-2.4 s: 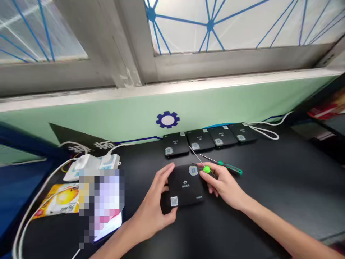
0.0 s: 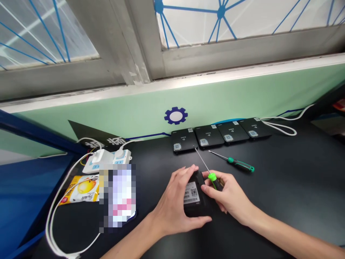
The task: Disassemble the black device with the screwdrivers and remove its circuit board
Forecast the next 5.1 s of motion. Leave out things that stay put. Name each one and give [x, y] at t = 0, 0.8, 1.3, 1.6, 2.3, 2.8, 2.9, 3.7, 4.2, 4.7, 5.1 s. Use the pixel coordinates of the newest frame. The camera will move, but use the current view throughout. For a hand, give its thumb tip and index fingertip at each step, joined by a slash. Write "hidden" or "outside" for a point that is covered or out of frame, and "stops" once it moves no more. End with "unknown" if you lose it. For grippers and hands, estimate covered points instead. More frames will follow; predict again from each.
black square device: [194, 196] [194, 187] [195, 186] [195, 187] [194, 186] [196, 186] stops
lime green and black screwdriver: [212, 177] [214, 164] [221, 147] [228, 159] [229, 163] [207, 154] [206, 155] [209, 162] [209, 163] hidden hidden
left hand: [206, 216]/[195, 169] [190, 206]/[190, 165] [188, 204]/[191, 166] [189, 205]/[191, 167] [188, 204]/[191, 167] [191, 205]/[196, 172] [193, 207]/[197, 169] [197, 203]/[199, 168] [198, 202]/[200, 169] [200, 201]/[200, 169] [201, 201]/[199, 168]
right hand: [198, 185]/[199, 178] [219, 164]/[215, 155] [230, 149]/[228, 146] [240, 145]/[229, 144] [239, 155]/[233, 145] [201, 158]/[213, 160] [199, 157]/[218, 166] [201, 159]/[215, 169] [212, 166]/[215, 167] [218, 169]/[208, 168] [222, 173]/[213, 174]

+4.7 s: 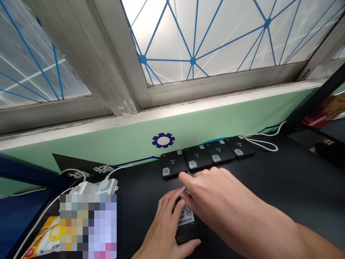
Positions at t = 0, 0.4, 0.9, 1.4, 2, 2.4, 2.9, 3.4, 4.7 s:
lime green and black screwdriver: hidden hidden hidden [194, 188] [192, 196] [193, 195] [195, 193] stops
left hand: [193, 237]/[190, 197] [194, 236]/[189, 196] [189, 242]/[185, 194] [179, 216]/[181, 195] [179, 213]/[183, 194] [179, 211]/[182, 194] [179, 211]/[183, 194] [179, 212]/[178, 189] [176, 206]/[173, 187]
right hand: [204, 198]/[194, 199] [208, 204]/[198, 207] [195, 188]/[192, 193] [198, 189]/[189, 186] [190, 189]/[187, 186] [194, 194]/[188, 187] [200, 196]/[193, 190] [199, 195]/[193, 192] [198, 197]/[205, 203]

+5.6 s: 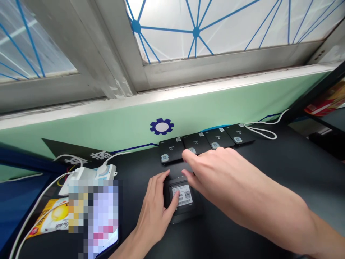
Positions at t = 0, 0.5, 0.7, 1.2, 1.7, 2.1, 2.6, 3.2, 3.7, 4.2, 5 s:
black square device: [184, 199] [184, 199] [183, 200] [182, 200] [184, 198] [189, 200] [191, 196] [197, 195] stops
lime green and black screwdriver: hidden hidden [190, 180] hidden hidden hidden hidden hidden hidden [208, 169] hidden
left hand: [174, 190]/[170, 172] [174, 189]/[170, 172] [174, 190]/[170, 173] [173, 191]/[171, 173] [181, 203]/[177, 175] [179, 219]/[185, 181] [184, 216]/[189, 180] [189, 212]/[193, 178] stops
right hand: [200, 178]/[195, 177] [203, 185]/[192, 178] [196, 185]/[190, 179] [191, 182]/[191, 178] [195, 182]/[199, 183] [200, 173]/[196, 167] [203, 168]/[207, 175] [206, 171]/[202, 165] [210, 174]/[200, 164] [210, 177]/[200, 153] [211, 175]/[206, 168]

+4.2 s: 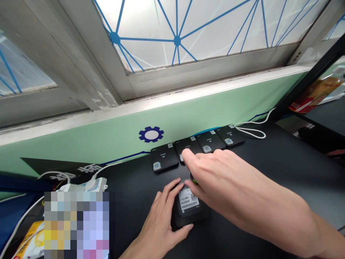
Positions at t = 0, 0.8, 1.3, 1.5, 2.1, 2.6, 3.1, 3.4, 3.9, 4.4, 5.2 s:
lime green and black screwdriver: [194, 181] hidden hidden hidden hidden hidden hidden [195, 185] [195, 186] [198, 187] [192, 178]
right hand: [198, 187]/[185, 164] [199, 186]/[194, 179] [197, 183]/[188, 170] [200, 187]/[185, 168] [200, 185]/[180, 162] [199, 185]/[190, 175] [199, 188]/[187, 171] [194, 187]/[186, 175] [197, 188]/[188, 177] [195, 188]/[184, 172] [198, 182]/[188, 172]

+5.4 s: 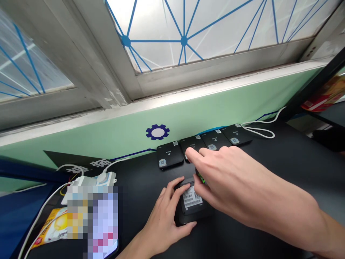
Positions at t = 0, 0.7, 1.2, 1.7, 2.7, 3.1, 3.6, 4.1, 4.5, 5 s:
left hand: [187, 221]/[190, 187] [187, 220]/[189, 186] [187, 220]/[190, 186] [191, 219]/[189, 186] [178, 196]/[181, 181] stops
right hand: [204, 181]/[196, 174] [199, 176]/[197, 171] [199, 178]/[197, 173] [203, 179]/[195, 170] [194, 177]/[193, 167] [199, 180]/[200, 175] [198, 179]/[197, 172] [201, 182]/[198, 174] [203, 178]/[198, 175] [196, 188]/[204, 186]

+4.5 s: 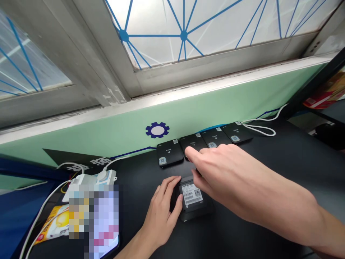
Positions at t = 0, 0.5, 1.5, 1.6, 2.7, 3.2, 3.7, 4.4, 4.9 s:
right hand: [202, 176]/[198, 173] [196, 186]/[204, 184] [198, 176]/[204, 177] [200, 171]/[203, 174] [201, 179]/[201, 176] [201, 175]/[200, 171] [198, 176]/[202, 174] [203, 175]/[199, 171] [201, 177]/[200, 171]

